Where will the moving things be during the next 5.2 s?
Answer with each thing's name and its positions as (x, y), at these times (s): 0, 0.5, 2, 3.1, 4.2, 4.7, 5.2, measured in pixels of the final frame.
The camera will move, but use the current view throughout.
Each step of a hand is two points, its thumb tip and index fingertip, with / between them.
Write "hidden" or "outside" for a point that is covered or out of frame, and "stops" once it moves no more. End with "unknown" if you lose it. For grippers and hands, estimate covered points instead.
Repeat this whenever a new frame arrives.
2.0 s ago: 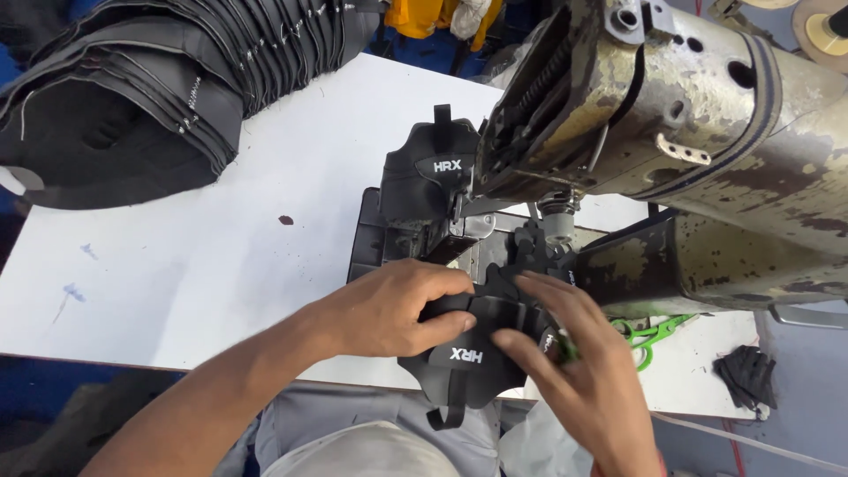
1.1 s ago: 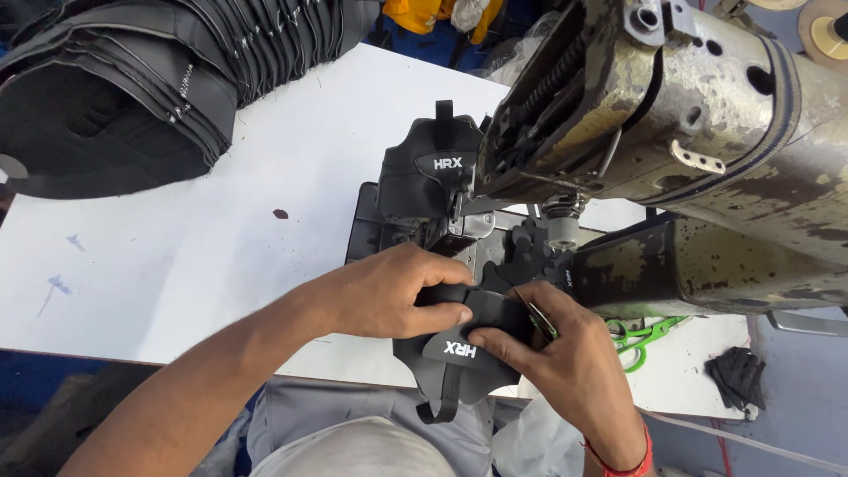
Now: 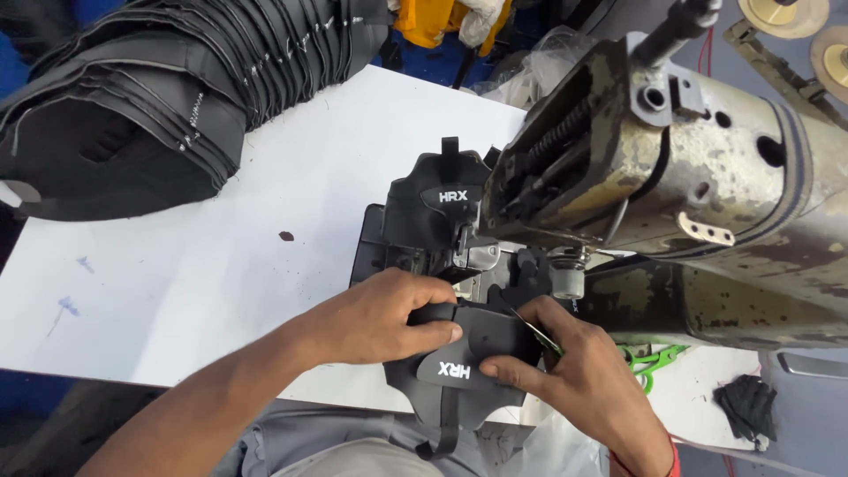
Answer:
black shoe upper with HRX logo: (454, 363) (448, 318) (450, 272) (440, 263) (441, 241) (436, 247) (441, 217)
green-handled thread snips: (541, 337) (521, 278) hidden (509, 263) hidden hidden hidden
left hand: (453, 336)/(444, 328) (445, 285)/(439, 291) (437, 244)/(445, 240) (442, 258)/(424, 210) (436, 244)/(409, 201) (433, 248)/(407, 204) (430, 159)/(415, 140)
right hand: (481, 365)/(516, 324) (472, 313)/(505, 270) (477, 262)/(486, 240) (486, 275)/(479, 250) (505, 231)/(504, 215) (522, 240)/(522, 230) (546, 247)/(545, 240)

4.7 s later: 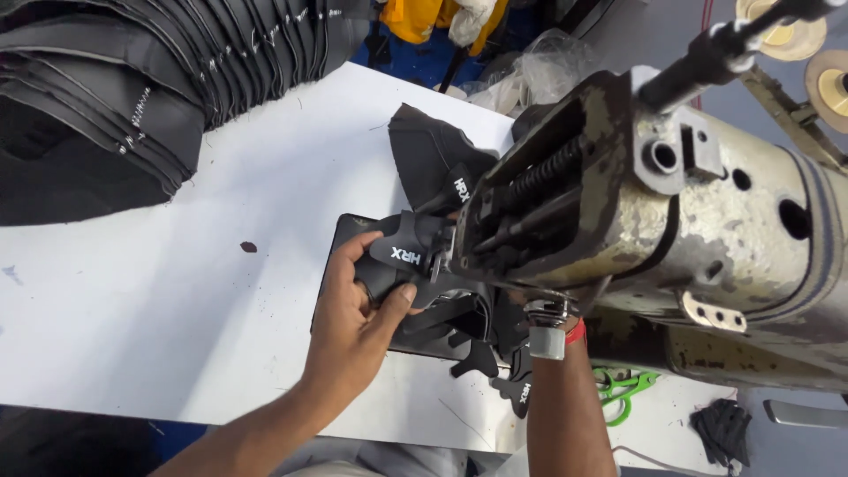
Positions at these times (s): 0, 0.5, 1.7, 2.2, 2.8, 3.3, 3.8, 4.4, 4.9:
black shoe upper with HRX logo: (432, 159) (432, 159) (314, 240) (309, 237) (401, 52) hidden hidden hidden hidden
black shoe upper with HRX logo: (413, 276) (414, 267) (401, 313) (390, 302) (403, 310) (411, 309) (403, 310) (407, 307) (411, 307)
green-handled thread snips: hidden hidden hidden hidden (523, 353) (498, 322) (484, 321) stops
left hand: (406, 291)/(381, 238) (404, 203)/(389, 177) (311, 284)/(294, 266) (287, 320)/(269, 298) (344, 320)/(347, 225) (415, 303)/(400, 274) (404, 306)/(400, 270) (411, 310)/(403, 270) (404, 313)/(403, 273)
right hand: (507, 268)/(507, 257) (532, 276)/(531, 268) (407, 360)/(450, 340) (358, 294)/(390, 285) (503, 332)/(501, 309) (464, 316)/(451, 303) (440, 315)/(457, 322) (441, 320)/(448, 316) (445, 314)/(451, 314)

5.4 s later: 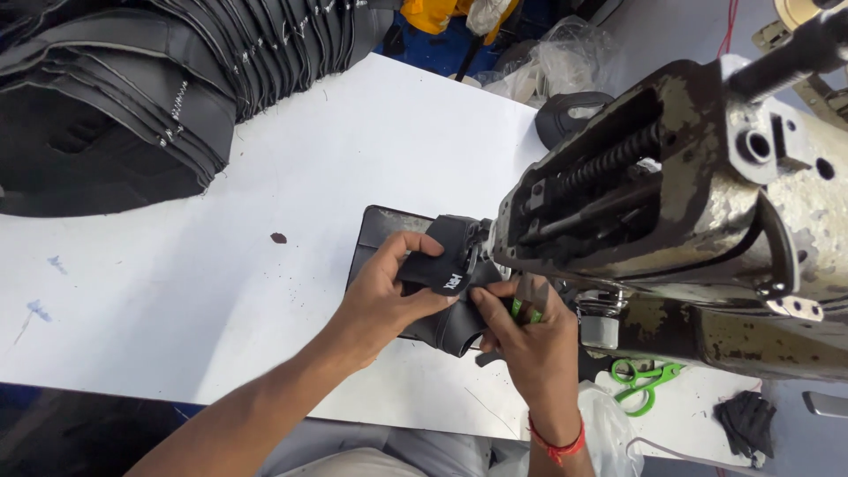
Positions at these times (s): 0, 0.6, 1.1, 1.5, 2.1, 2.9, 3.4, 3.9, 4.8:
black shoe upper with HRX logo: (448, 286) (456, 287) (454, 285) (454, 284) (450, 283) (449, 270) (450, 249) (456, 252) (450, 234)
green-handled thread snips: (527, 301) (540, 303) (551, 305) (550, 308) (538, 297) (533, 291) (535, 283) (525, 294) (503, 314)
left hand: (447, 292)/(442, 255) (458, 290)/(445, 257) (457, 289)/(444, 254) (458, 286)/(441, 252) (422, 274)/(435, 253) (450, 264)/(454, 255) (452, 247)/(452, 226) (456, 274)/(436, 205) (455, 259)/(435, 193)
right hand: (480, 296)/(487, 294) (572, 297)/(551, 281) (501, 296)/(507, 282) (512, 292)/(516, 271) (487, 294)/(497, 267) (487, 276)/(490, 284) (495, 283)/(484, 257) (458, 335)/(475, 301) (482, 295)/(487, 262)

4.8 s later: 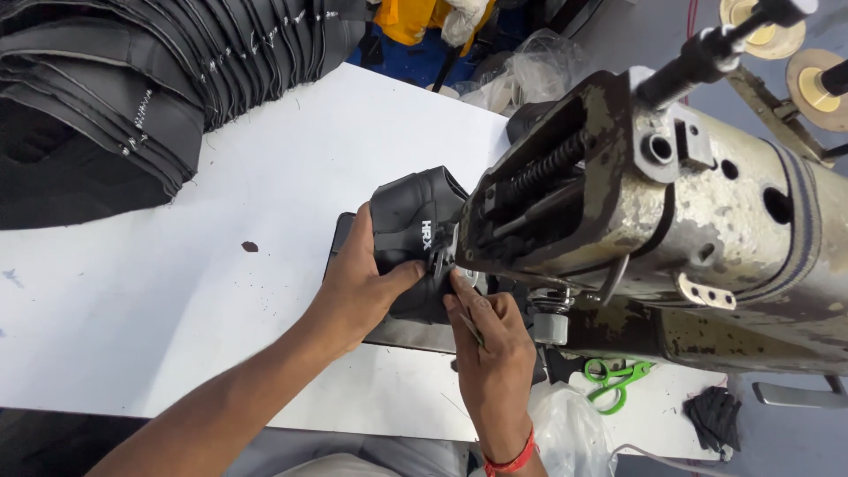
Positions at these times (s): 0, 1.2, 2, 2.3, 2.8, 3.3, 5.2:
black shoe upper with HRX logo: (419, 245) (399, 273) (400, 294) (403, 289) (417, 270) (428, 245) (402, 245)
green-handled thread snips: (470, 322) (452, 345) (464, 346) (465, 337) (467, 319) (466, 321) (540, 378)
left hand: (424, 270)/(405, 205) (413, 369)/(403, 387) (409, 292)/(421, 246) (413, 298)/(434, 251) (419, 238)/(446, 198) (441, 231)/(458, 227) unknown
right hand: (450, 304)/(455, 272) (440, 335)/(455, 295) (468, 313)/(455, 285) (474, 306)/(462, 277) (471, 293)/(468, 273) (475, 300)/(469, 275) (511, 363)/(509, 375)

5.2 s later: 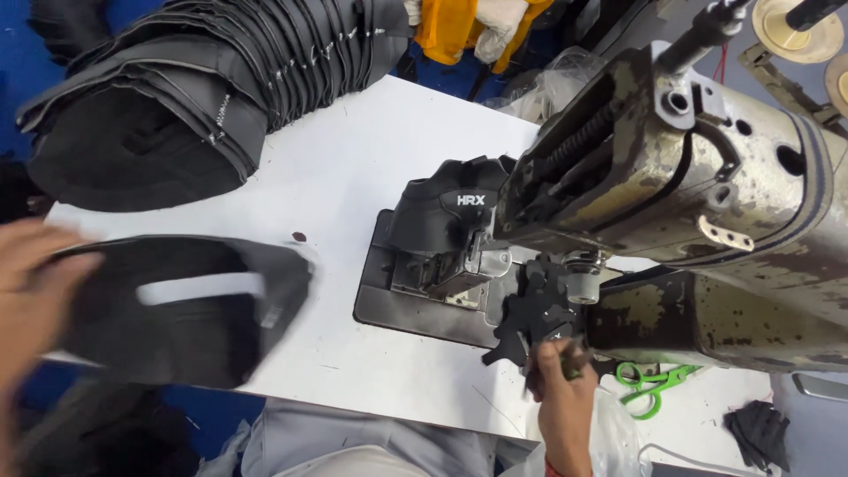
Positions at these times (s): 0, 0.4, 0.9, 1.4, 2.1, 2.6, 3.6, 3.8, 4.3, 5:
black shoe upper with white-stitched seam: hidden (302, 286) (423, 418) (473, 412) (493, 384) (497, 382) (482, 393) (478, 395) stops
small black HRX heel patch: (550, 347) (504, 393) (522, 466) (549, 410) (501, 404) (503, 403) (492, 387) (490, 389) stops
green-handled thread snips: (574, 362) (550, 400) (585, 448) (610, 424) (563, 427) (563, 421) (558, 374) (549, 367) stops
right hand: (546, 347)/(543, 360) (513, 386)/(517, 391) (541, 448)/(528, 449) (570, 406)/(569, 401) (508, 407)/(540, 392) (505, 407)/(541, 401) (499, 388)/(520, 333) (487, 388)/(521, 343) (483, 389)/(522, 353) (481, 392)/(519, 355)

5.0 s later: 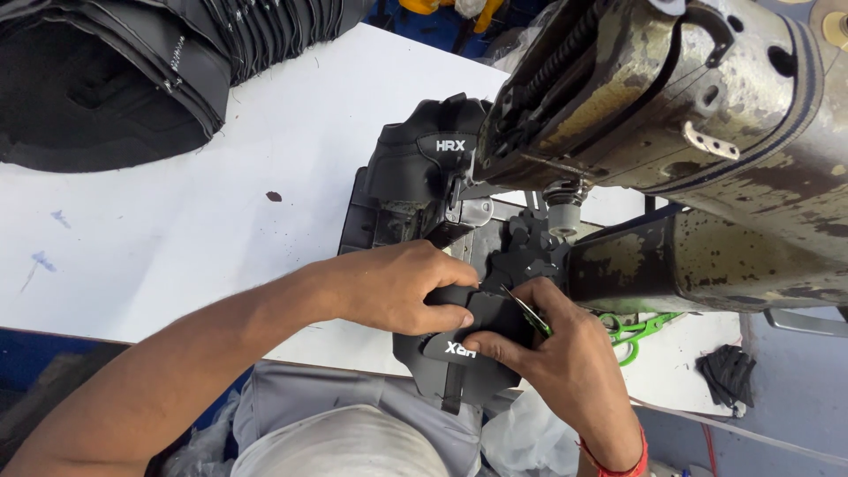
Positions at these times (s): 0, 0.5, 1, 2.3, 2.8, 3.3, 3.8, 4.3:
black shoe upper with white-stitched seam: (458, 344) (460, 346) (453, 344) (441, 248) (443, 239) (449, 221) stops
small black HRX heel patch: (470, 339) (472, 339) (463, 337) (449, 240) (448, 231) (452, 212) (447, 205) (437, 207)
green-handled thread snips: (530, 314) (531, 315) (535, 314) (515, 204) (522, 201) (518, 204) (515, 205) (512, 207)
left hand: (463, 323)/(450, 316) (463, 325)/(447, 316) (454, 321)/(441, 312) (441, 221)/(442, 230) (439, 212)/(442, 216) (441, 190)/(449, 195) (410, 184)/(410, 156) (440, 221)/(418, 177)
right hand: (467, 340)/(505, 303) (465, 342)/(510, 308) (473, 343)/(512, 305) (471, 239)/(483, 190) (472, 227)/(477, 193) (479, 215)/(482, 196) (473, 218)/(488, 200) (484, 213)/(478, 209)

